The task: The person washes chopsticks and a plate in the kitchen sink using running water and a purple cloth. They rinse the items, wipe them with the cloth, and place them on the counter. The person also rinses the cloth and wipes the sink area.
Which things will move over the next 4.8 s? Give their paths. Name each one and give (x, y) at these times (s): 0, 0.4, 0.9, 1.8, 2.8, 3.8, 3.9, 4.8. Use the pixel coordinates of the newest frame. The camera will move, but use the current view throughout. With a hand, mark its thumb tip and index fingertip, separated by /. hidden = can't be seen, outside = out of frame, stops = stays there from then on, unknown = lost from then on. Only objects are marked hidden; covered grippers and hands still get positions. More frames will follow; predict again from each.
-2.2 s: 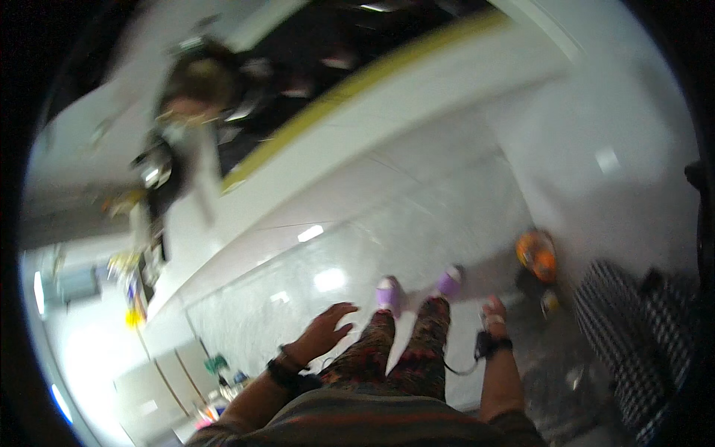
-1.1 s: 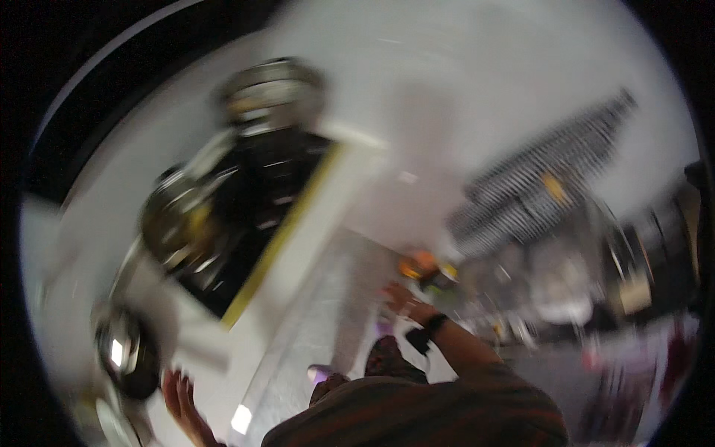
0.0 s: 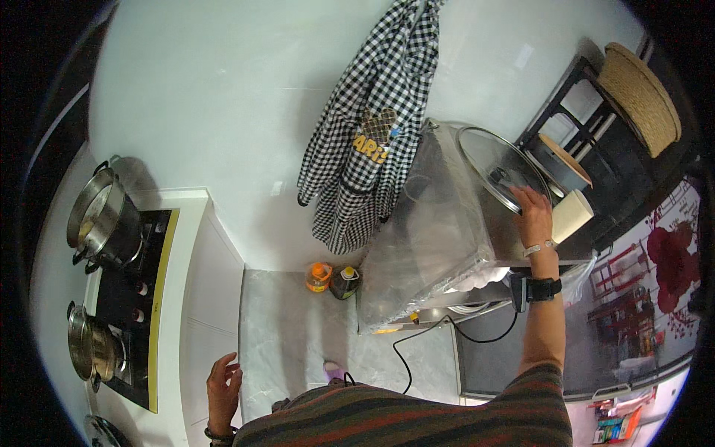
glass pot lid with black knob: (503, 170) (497, 175) (189, 199) (101, 161) (103, 190) (90, 202) stops
left hand: (237, 374)/(233, 358) (223, 383)/(219, 367) (196, 414)/(186, 399) (195, 432)/(181, 428) (189, 421)/(177, 418) (195, 422)/(183, 421) (195, 424)/(182, 424) outside
right hand: (519, 211)/(515, 191) (525, 212)/(514, 198) (313, 228)/(287, 215) (117, 141)/(118, 139) (124, 154)/(129, 165) (111, 187)/(126, 192) (111, 226)/(121, 227) (169, 409)/(161, 406)

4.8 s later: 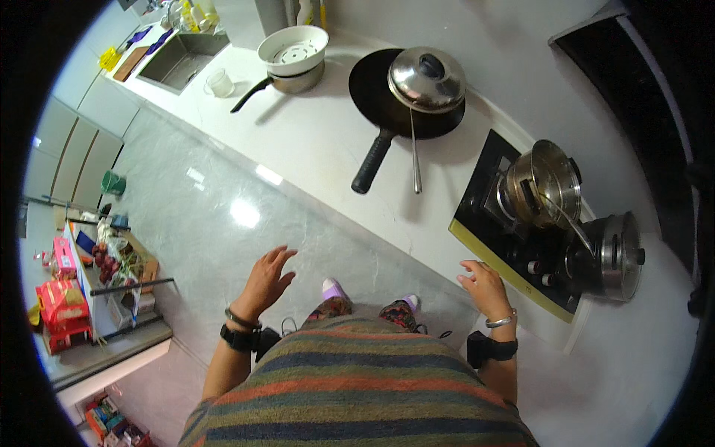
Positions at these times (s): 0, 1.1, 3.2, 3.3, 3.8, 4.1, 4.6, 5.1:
domed steel lid with black knob: (427, 79) (429, 84) (560, 180) (560, 181) (559, 178) stops
left hand: (293, 275)/(295, 253) (260, 275)/(256, 255) (280, 293)/(280, 272) (280, 292)/(281, 272) (285, 295)/(285, 274) (286, 297)/(287, 275) (247, 270)/(246, 248) (172, 260)/(167, 240)
right hand: (462, 279)/(465, 264) (445, 91)/(444, 71) (571, 168)/(579, 162) (571, 168)/(579, 162) (568, 169)/(576, 155) (583, 188)/(592, 167) (408, 289)/(403, 259) (253, 242)/(247, 219)

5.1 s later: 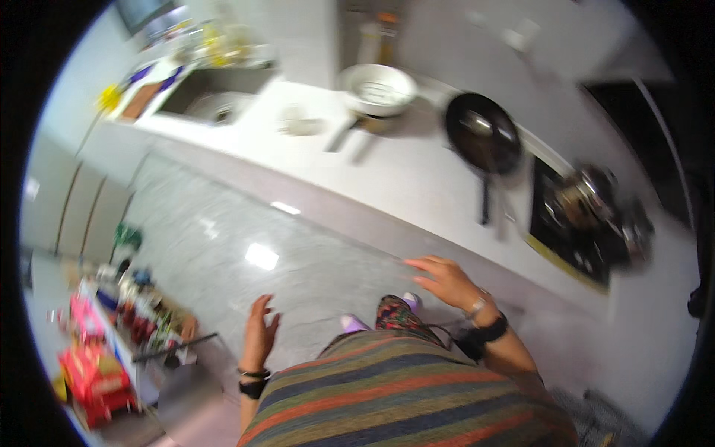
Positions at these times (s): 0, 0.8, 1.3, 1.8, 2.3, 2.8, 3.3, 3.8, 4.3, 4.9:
purple cloth: (170, 79) (170, 79) (170, 79) (170, 79) (170, 79) (153, 62) (130, 114) (139, 160) (152, 103) (186, 76)
left hand: (279, 318)/(271, 296) (185, 293)/(172, 282) (129, 240)/(126, 231) (144, 130)/(145, 124) (176, 94)/(177, 89) (151, 62)/(152, 56) (112, 105)/(129, 85) (136, 148)/(149, 136) (149, 81)/(158, 81) (185, 66)/(192, 69)
right hand: (417, 281)/(407, 261) (217, 173)/(209, 168) (192, 151)/(191, 147) (184, 97)/(186, 96) (195, 104)/(200, 102) (168, 118)/(174, 116) (141, 131)/(155, 119) (142, 168)/(156, 160) (163, 103)/(170, 100) (211, 71)/(226, 65)

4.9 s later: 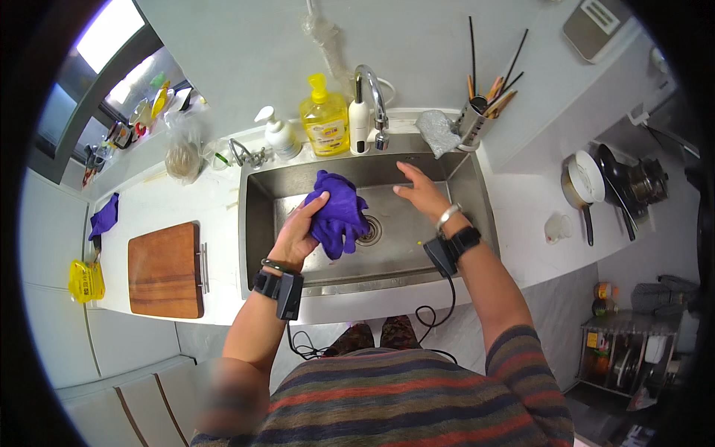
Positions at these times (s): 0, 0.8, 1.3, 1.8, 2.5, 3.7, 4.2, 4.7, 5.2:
purple cloth: (336, 212) (373, 210) (380, 213) (372, 213) (380, 199) (377, 202) (368, 199) (379, 202) (381, 208)
left hand: (324, 193)/(335, 192) (359, 192)/(365, 190) (360, 196)/(372, 195) (359, 202)/(362, 198) (336, 218)/(340, 206) (361, 196)/(367, 188) (378, 200)/(371, 207) (372, 203)/(371, 199) (362, 195)/(368, 189)
right hand: (394, 187)/(398, 165) (389, 187)/(378, 159) (389, 184)/(377, 158) (389, 194)/(383, 198) (420, 169)/(410, 170) (403, 198)/(385, 204) (383, 198)/(372, 200) (398, 188)/(390, 191) (407, 196)/(397, 202)

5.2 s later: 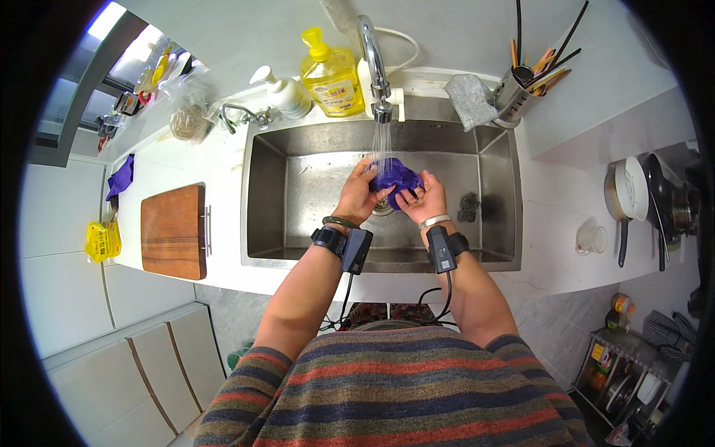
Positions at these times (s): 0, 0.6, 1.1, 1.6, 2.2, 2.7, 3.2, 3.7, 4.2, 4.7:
purple cloth: (394, 181) (385, 184) (381, 190) (380, 191) (379, 180) (371, 181) (372, 187) (383, 178) (384, 172) (381, 181)
left hand: (373, 165)/(381, 159) (379, 160)/(374, 171) (371, 165)/(369, 171) (367, 187)/(374, 179) (379, 181)/(372, 168) (343, 165)/(351, 160) (355, 182)/(352, 173) (378, 167)/(375, 173) (394, 170)/(381, 160) (356, 157)/(377, 169)
right hand: (426, 170)/(415, 175) (400, 160)/(384, 164) (397, 171)/(384, 172) (406, 174)/(394, 174) (400, 154)/(378, 163) (395, 152)/(379, 158) (410, 160)/(387, 159) (395, 151)/(385, 163) (403, 155)/(387, 161) (407, 156)/(395, 156)

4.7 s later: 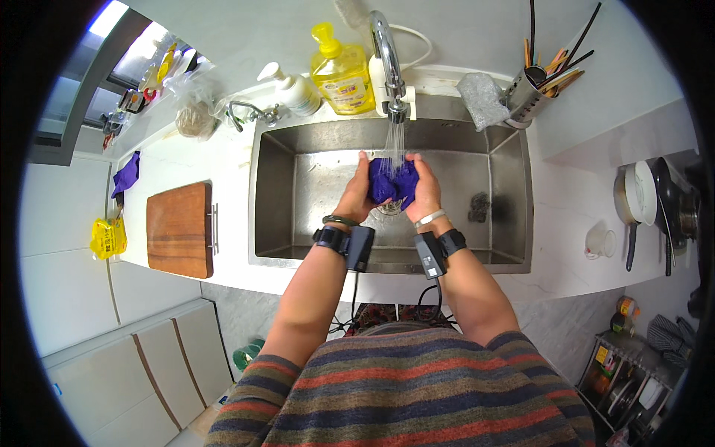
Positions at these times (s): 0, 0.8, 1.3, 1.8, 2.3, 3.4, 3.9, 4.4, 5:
purple cloth: (392, 181) (391, 184) (402, 183) (393, 189) (399, 180) (391, 178) (395, 185) (369, 178) (381, 223)
left hand: (367, 156)/(387, 168) (392, 156)/(389, 169) (412, 179)/(401, 164) (381, 164)/(383, 163) (367, 169)/(377, 172) (390, 166)/(387, 173) (388, 169)/(387, 168) (381, 183)/(378, 157) (378, 252)/(397, 235)
right hand: (419, 155)/(407, 156) (404, 156)/(392, 161) (410, 159)/(395, 167) (403, 167)/(397, 170) (437, 160)/(420, 165) (399, 161)/(389, 172) (408, 161)/(400, 166) (429, 103)/(420, 105) (384, 194)/(370, 208)

